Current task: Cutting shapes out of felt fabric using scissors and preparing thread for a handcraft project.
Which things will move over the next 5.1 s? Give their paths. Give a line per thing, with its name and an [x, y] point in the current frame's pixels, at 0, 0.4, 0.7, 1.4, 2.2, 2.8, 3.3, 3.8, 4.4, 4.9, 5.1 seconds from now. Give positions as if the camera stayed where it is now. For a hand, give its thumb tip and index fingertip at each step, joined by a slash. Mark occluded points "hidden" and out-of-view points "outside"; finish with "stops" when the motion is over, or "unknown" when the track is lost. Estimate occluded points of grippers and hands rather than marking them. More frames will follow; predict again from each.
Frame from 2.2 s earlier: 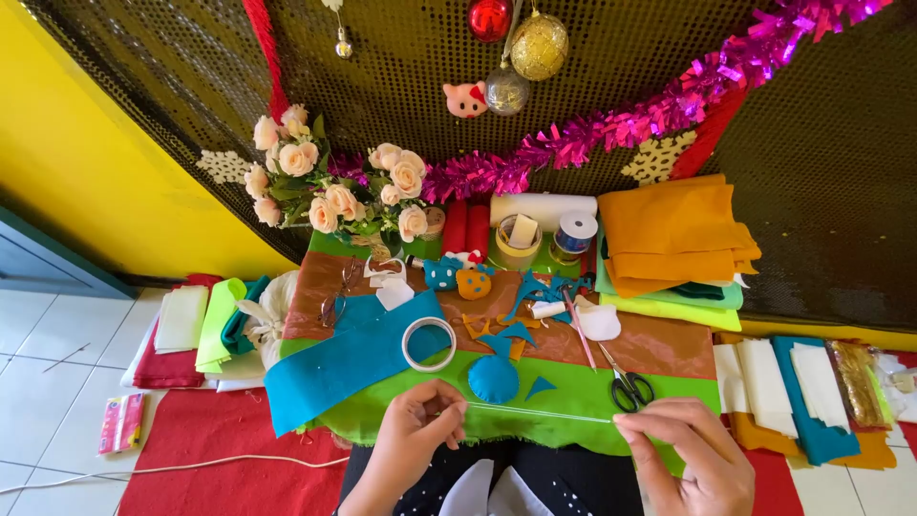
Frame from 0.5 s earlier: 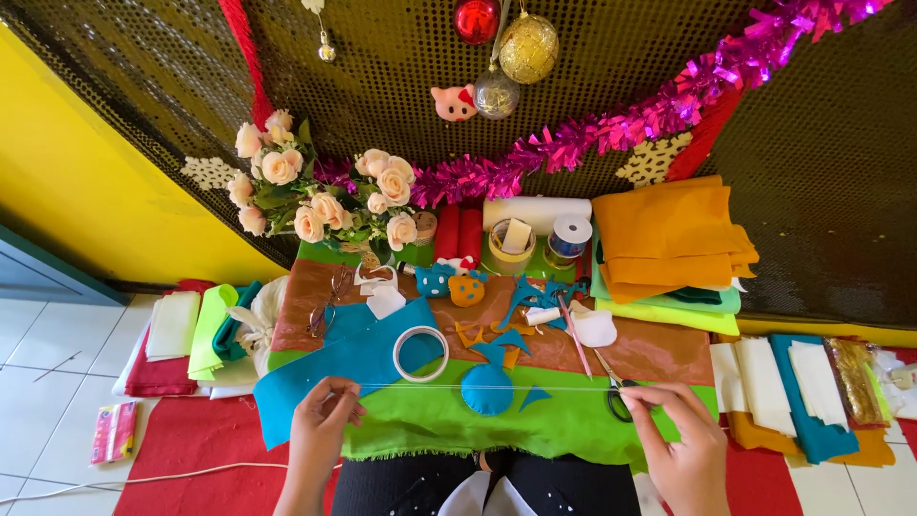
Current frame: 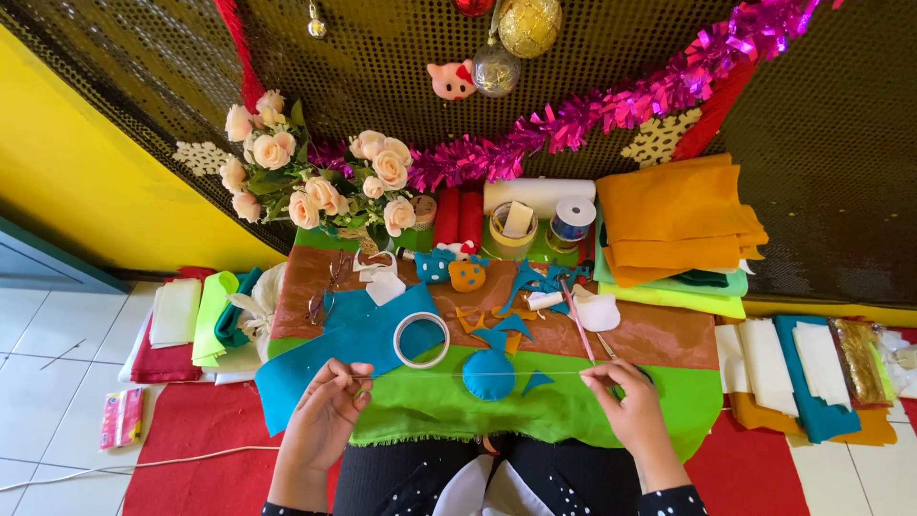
white sewing thread: [476, 374] [464, 375] [464, 376] [474, 386] [491, 379] [496, 390] [508, 410] [496, 419] [526, 438] [534, 483] [524, 479]
left hand: [340, 375]/[342, 380] [342, 369]/[346, 370] [346, 372]/[354, 354] [365, 402]/[362, 405] [416, 377]/[426, 376] [492, 421]/[505, 396] [501, 443]/[514, 424] [496, 444]/[489, 403] [501, 452]/[506, 446] [515, 497]/[523, 486] [512, 492]/[516, 486]
right hand: [586, 383]/[584, 376] [574, 386]/[572, 381] [578, 385]/[575, 380] [586, 388]/[583, 381] [552, 387]/[552, 386] [515, 413]/[510, 408] [506, 424]/[508, 417] [507, 426]/[514, 429] [548, 437]/[551, 432] [540, 499]/[538, 473] [531, 486]/[539, 490]

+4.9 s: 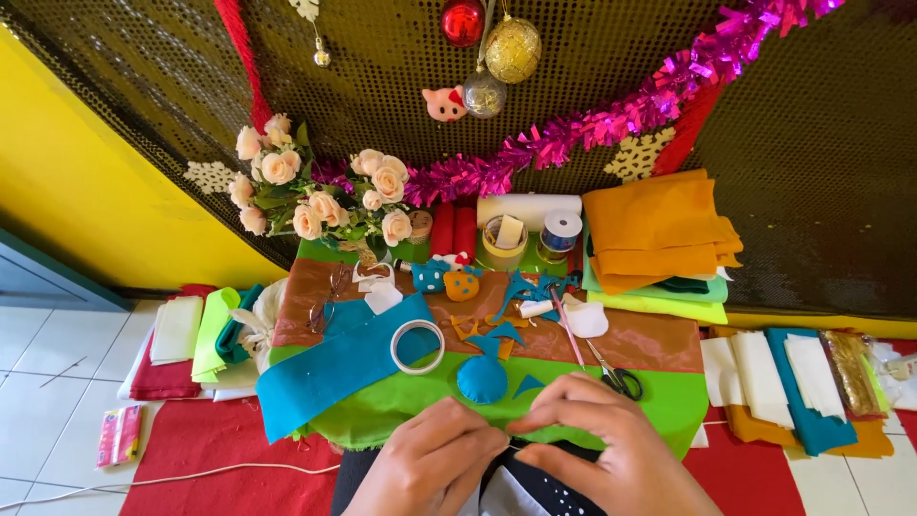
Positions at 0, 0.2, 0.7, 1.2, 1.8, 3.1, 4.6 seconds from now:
white sewing thread: [516, 446] [506, 442] [503, 451] [490, 455] [494, 442] [488, 440] [503, 480]
left hand: [498, 454]/[505, 444] [495, 450]/[498, 443] [475, 450]/[483, 445] [476, 453]/[486, 445] [480, 450]/[488, 442] [489, 473]/[498, 462] [496, 487]/[492, 482]
right hand: [522, 462]/[521, 441] [514, 451]/[521, 455] [563, 433]/[563, 433] [500, 466]/[505, 465] [505, 478]/[497, 465] [503, 462]/[496, 446] [496, 497]/[538, 491]

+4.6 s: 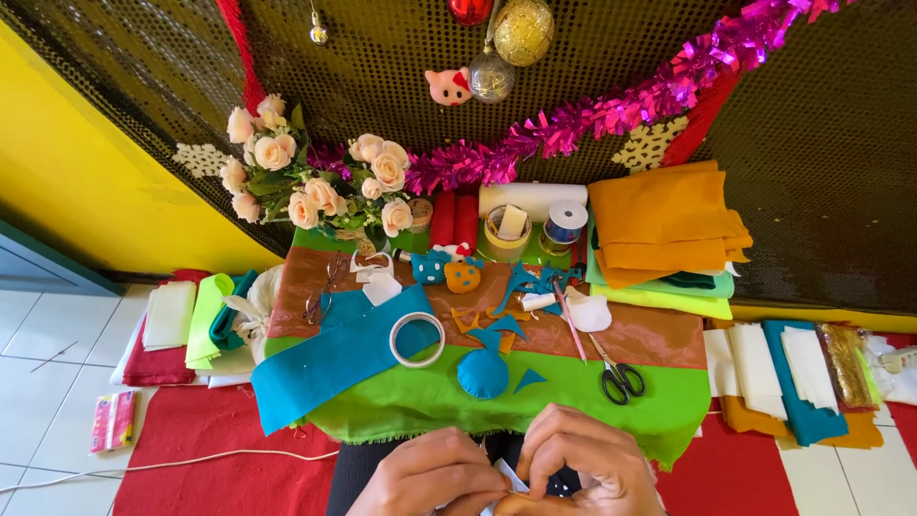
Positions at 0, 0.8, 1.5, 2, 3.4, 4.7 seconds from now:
white sewing thread: [510, 489] [505, 488] [499, 471] [492, 443] [509, 465] [513, 478]
left hand: [503, 497]/[500, 492] [490, 487]/[485, 489] [478, 462]/[465, 467] [475, 441]/[463, 446] [492, 478]/[496, 484] [505, 485]/[502, 490]
right hand: [502, 506]/[547, 501] [517, 502]/[573, 490] [525, 487]/[551, 475] [522, 460]/[514, 444] [519, 483]/[520, 465] [527, 503]/[558, 509]

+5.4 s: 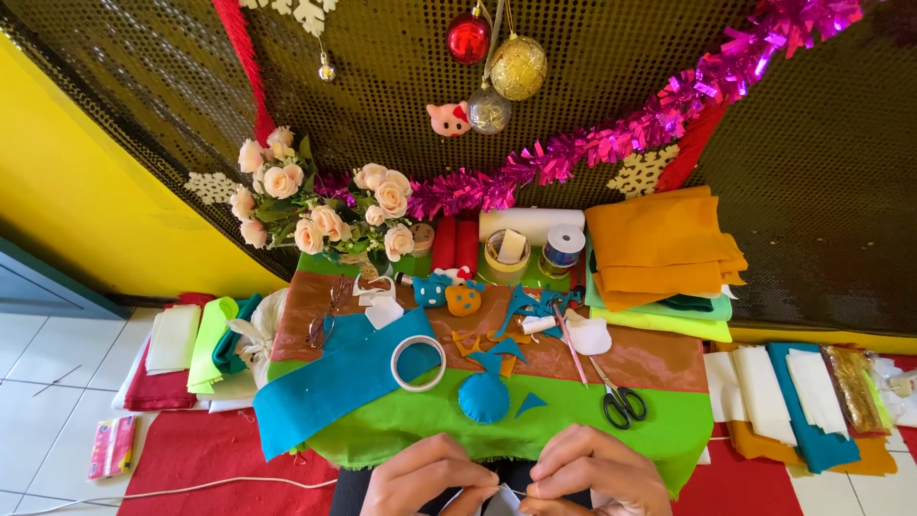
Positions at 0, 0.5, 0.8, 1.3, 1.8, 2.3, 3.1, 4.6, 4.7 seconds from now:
white sewing thread: [514, 492] [516, 475] [523, 466] [517, 448] [506, 469] [506, 468] [506, 449] [521, 483] [522, 483]
left hand: [494, 491]/[492, 488] [491, 477]/[488, 477] [492, 468]/[486, 468] [493, 463]/[492, 462] [492, 477]/[495, 471] [483, 462]/[481, 459] [497, 462]/[496, 467] [507, 482]/[504, 483] [509, 481]/[505, 479]
right hand: [523, 503]/[542, 498] [533, 495]/[550, 484] [548, 473]/[555, 467] [553, 443]/[553, 441] [508, 482]/[506, 469] [525, 494]/[524, 492] [508, 458]/[506, 451] [523, 488]/[547, 490] [518, 485]/[547, 492]

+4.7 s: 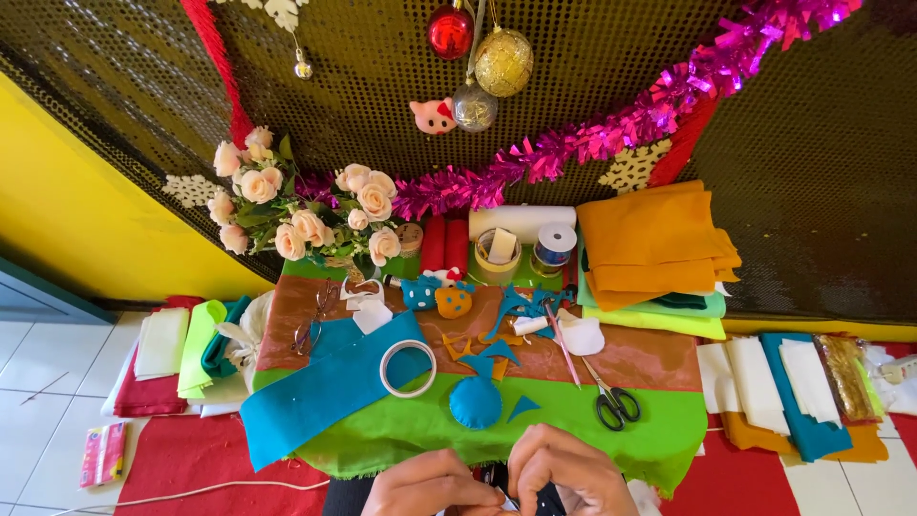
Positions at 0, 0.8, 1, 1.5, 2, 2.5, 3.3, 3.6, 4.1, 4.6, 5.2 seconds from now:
white sewing thread: [512, 509] [502, 500] [498, 496] [485, 486] [483, 487] [510, 487] [504, 488] [503, 491] hidden hidden hidden
left hand: [498, 507]/[494, 505] [486, 501]/[483, 504] [480, 491]/[466, 500] [474, 484]/[462, 486] [459, 473]/[452, 477] [485, 507]/outside [490, 488]/[501, 493] [498, 489]/[490, 496] [494, 494]/[494, 497] [500, 483]/[502, 494] [493, 477]/[498, 495]
right hand: [507, 511]/outside [552, 499]/[552, 499] [526, 507]/[540, 487] [513, 492]/[514, 490] outside [528, 483]/[520, 469] [508, 494]/[522, 491] [511, 487]/[533, 500] [523, 496]/outside [526, 488]/[550, 503] [528, 478]/[552, 493]

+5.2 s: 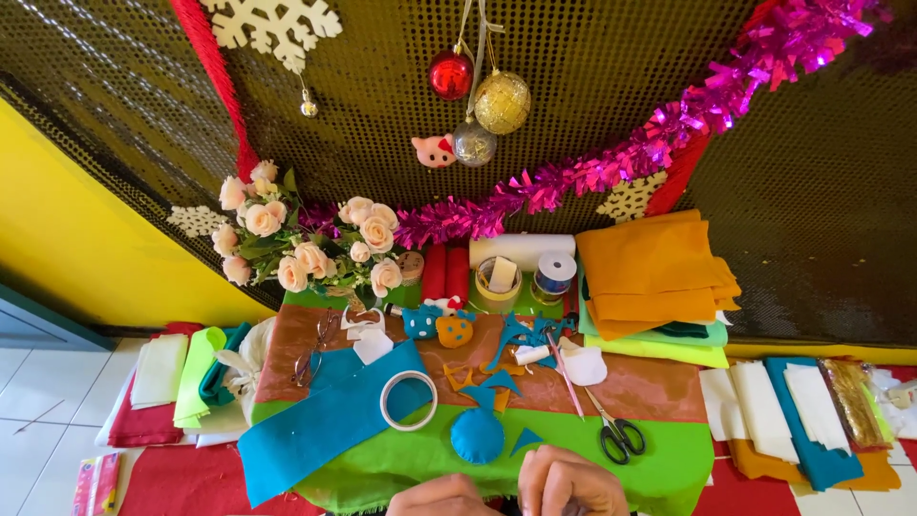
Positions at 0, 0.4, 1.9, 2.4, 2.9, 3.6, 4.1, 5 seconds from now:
white sewing thread: hidden outside [489, 490] [460, 484] [470, 490] [473, 491] [498, 498] [498, 504]
left hand: [498, 508]/outside outside [449, 488]/[442, 491] [453, 484]/[448, 484] [461, 496]/[460, 493] [451, 483]/[451, 477] outside [490, 515]/outside
right hand: [533, 510]/outside [550, 511]/[563, 511] [536, 502]/[558, 464] [535, 473]/[525, 467] [481, 510]/[481, 510] outside [522, 499]/[517, 481] [498, 500]/[508, 501]

